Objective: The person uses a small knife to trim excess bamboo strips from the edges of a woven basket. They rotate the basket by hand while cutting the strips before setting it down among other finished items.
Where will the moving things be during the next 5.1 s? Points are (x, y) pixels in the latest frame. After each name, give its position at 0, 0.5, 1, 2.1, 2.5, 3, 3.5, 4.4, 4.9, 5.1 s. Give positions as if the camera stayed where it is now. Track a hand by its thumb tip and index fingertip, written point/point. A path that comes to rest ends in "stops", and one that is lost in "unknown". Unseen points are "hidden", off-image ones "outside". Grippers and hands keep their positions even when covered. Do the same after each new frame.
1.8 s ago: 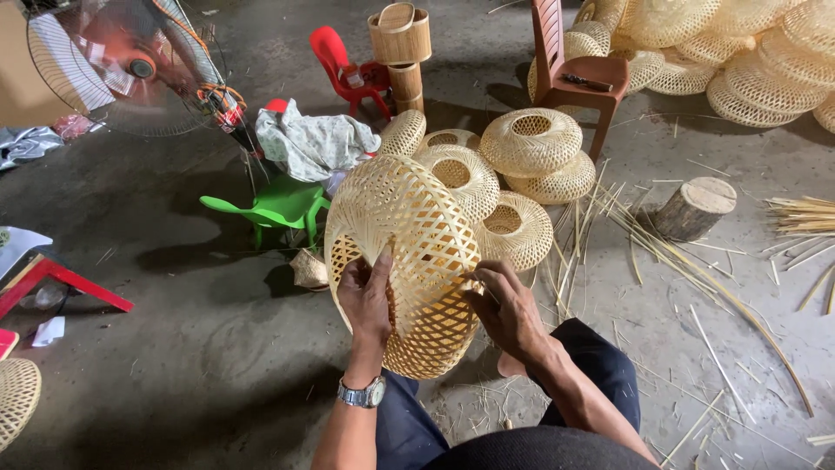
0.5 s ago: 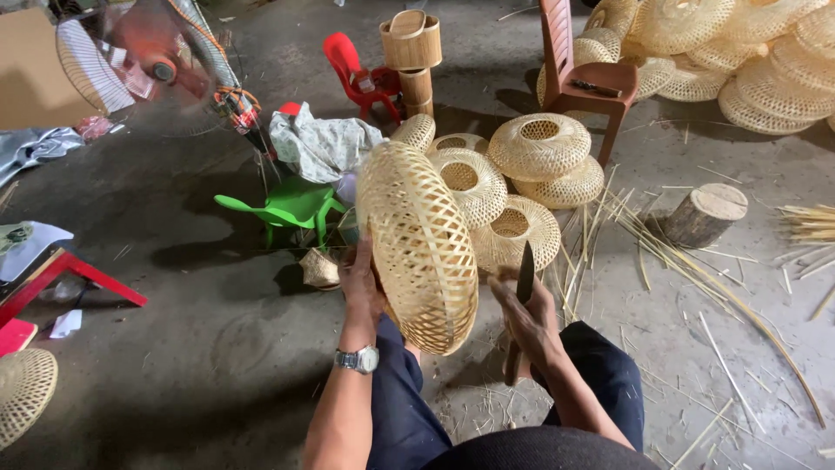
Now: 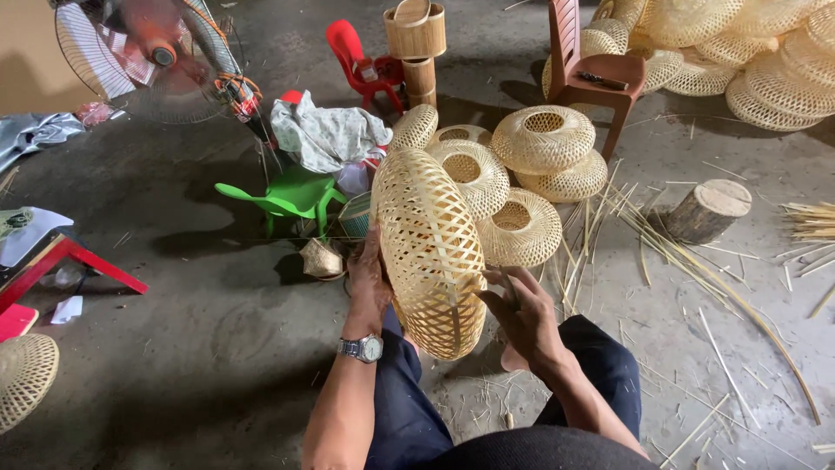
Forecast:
round woven bamboo basket: (428, 253) (433, 264) (436, 265) (441, 268) (444, 265) (441, 248) (425, 227) (386, 231) stops
small knife with wooden handle: (514, 304) hidden hidden (519, 302) (511, 315) (514, 318) (520, 330) (514, 310) (505, 308) (505, 306)
left hand: (374, 229)/(386, 226) (378, 228)/(394, 229) (383, 231)/(398, 230) (400, 238)/(408, 240) (408, 245)/(410, 242) (399, 235)/(400, 256) (397, 242)/(400, 238) (384, 254)/(383, 261) (394, 268)/(390, 259) (394, 268)/(392, 257)
right hand: (481, 298)/(486, 273) (467, 297)/(463, 270) (465, 305)/(465, 278) (490, 298)/(465, 276) (484, 310)/(470, 286) (483, 315)/(513, 254) (481, 323)/(509, 265) (495, 279)/(498, 253) (472, 273)/(469, 258) (475, 278)/(475, 256)

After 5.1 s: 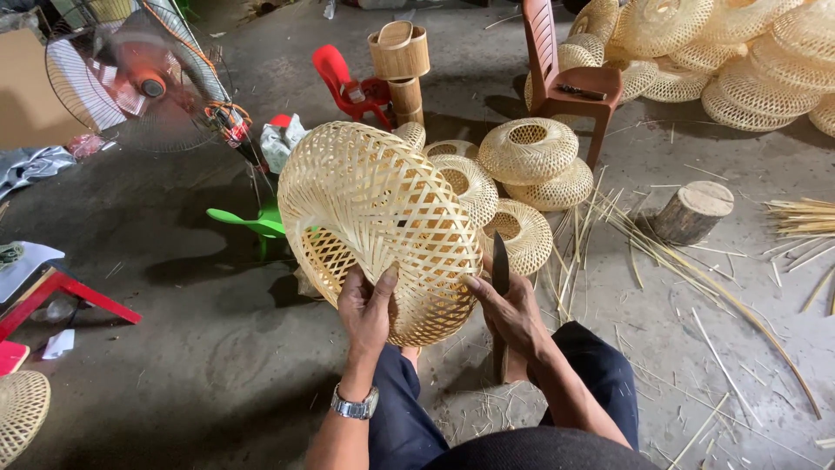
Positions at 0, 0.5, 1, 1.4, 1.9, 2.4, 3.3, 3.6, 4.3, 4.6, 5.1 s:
round woven bamboo basket: (380, 234) (364, 243) (329, 234) (326, 232) (324, 244) (318, 239) (312, 261) (324, 265) (343, 266) (354, 269) (361, 274)
small knife with wooden handle: (500, 307) (521, 313) (501, 326) (490, 322) (494, 322) (498, 322) (496, 346) (495, 354) (490, 330) (488, 321) (528, 316)
left hand: (390, 274)/(387, 264) (403, 280)/(385, 284) (394, 296)/(372, 281) (401, 299)/(376, 288) (411, 301)/(386, 294) (403, 306)/(378, 295) (411, 307)/(384, 300) (411, 307)/(390, 301) (371, 303)/(358, 295) (374, 304)/(365, 299) (373, 302)/(363, 291)
right hand: (469, 280)/(468, 259) (517, 281)/(501, 260) (475, 315)/(480, 271) (464, 314)/(481, 254) (460, 304)/(461, 263) (469, 315)/(469, 257) (457, 305)/(456, 267) (472, 289)/(471, 256) (513, 291)/(516, 269) (461, 302)/(462, 270) (458, 309)/(437, 271)

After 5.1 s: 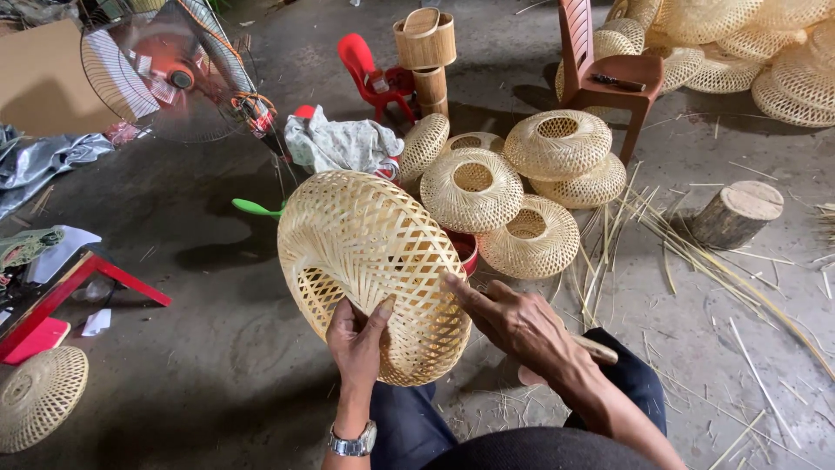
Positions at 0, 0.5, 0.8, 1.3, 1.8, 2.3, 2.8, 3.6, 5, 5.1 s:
round woven bamboo basket: (374, 277) (391, 279) (404, 277) (380, 261) (386, 240) (392, 246) (388, 234) (395, 275) (411, 267) (411, 267)
small knife with wooden handle: (545, 326) (546, 324) (546, 340) (560, 335) (509, 335) (504, 338) (499, 341) (507, 363) (520, 351) (520, 351)
left hand: (386, 304)/(377, 293) (390, 301)/(385, 283) (391, 293)/(386, 289) (386, 276)/(379, 278) (376, 289)/(381, 278) (340, 237)/(357, 229) (355, 249)/(354, 239) (404, 312)/(407, 305) (425, 291)/(426, 288) (424, 291)/(422, 288)
right hand: (473, 315)/(451, 276) (490, 322)/(454, 293) (481, 321)/(463, 289) (522, 263)/(520, 242) (460, 318)/(478, 253) (470, 310)/(478, 260) (444, 332)/(482, 252) (471, 355)/(488, 292) (490, 327)/(492, 297) (488, 326)/(491, 297)

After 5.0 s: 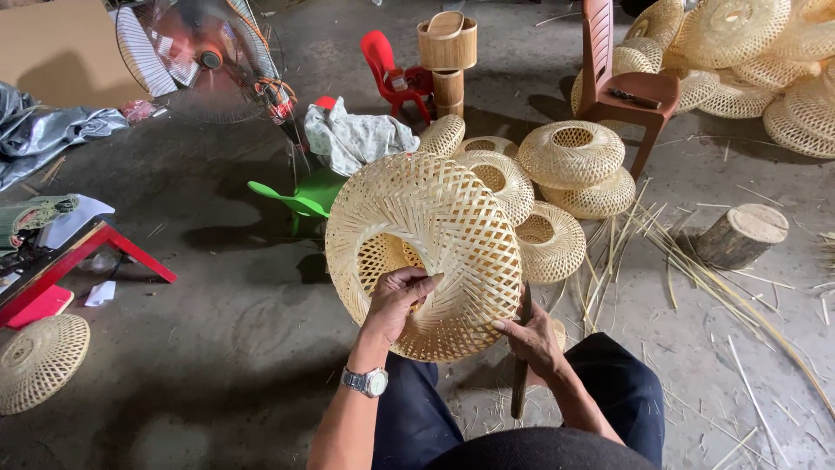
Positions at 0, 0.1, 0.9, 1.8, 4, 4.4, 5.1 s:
round woven bamboo basket: (423, 257) (423, 256) (424, 256) (431, 257) (456, 197) (402, 219) (409, 289)
small knife with wooden handle: (523, 349) (523, 348) (524, 349) (526, 350) (516, 299) (529, 327) (542, 334)
left hand: (435, 281)/(436, 278) (434, 281)/(432, 278) (408, 270)/(414, 259) (359, 303)/(303, 293) (400, 389)/(303, 354) (352, 325)/(311, 295) (302, 315)/(303, 306)
right hand: (495, 322)/(498, 293) (494, 321)/(498, 293) (497, 322)/(503, 302) (505, 323)/(508, 300) (549, 244)/(522, 244) (525, 292)/(514, 269) (520, 344)/(519, 292)

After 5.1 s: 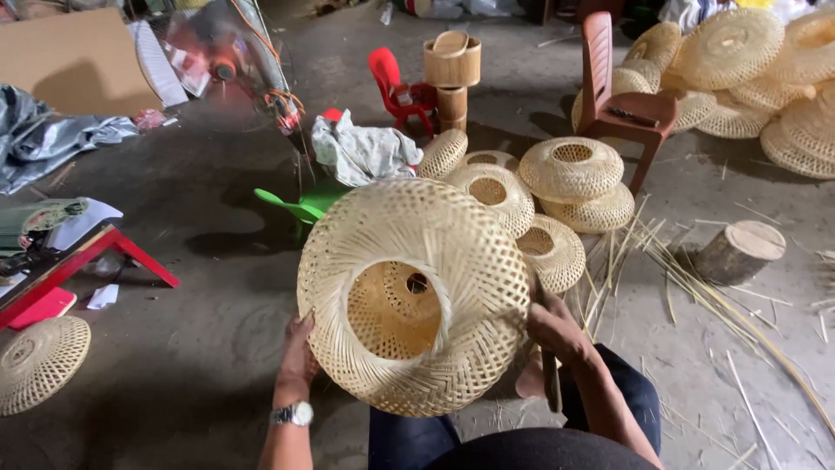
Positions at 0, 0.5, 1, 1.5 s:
round woven bamboo basket: (414, 296) (418, 301) (421, 304) (411, 269)
small knife with wooden handle: (545, 343) (541, 368) (536, 385) (572, 354)
left hand: (306, 319)/(307, 311) (335, 315)/(315, 302) (420, 286)/(417, 308) (456, 265)/(447, 264)
right hand: (523, 353)/(523, 302) (505, 348)/(506, 312) (504, 372)/(515, 326) (527, 326)/(519, 303)

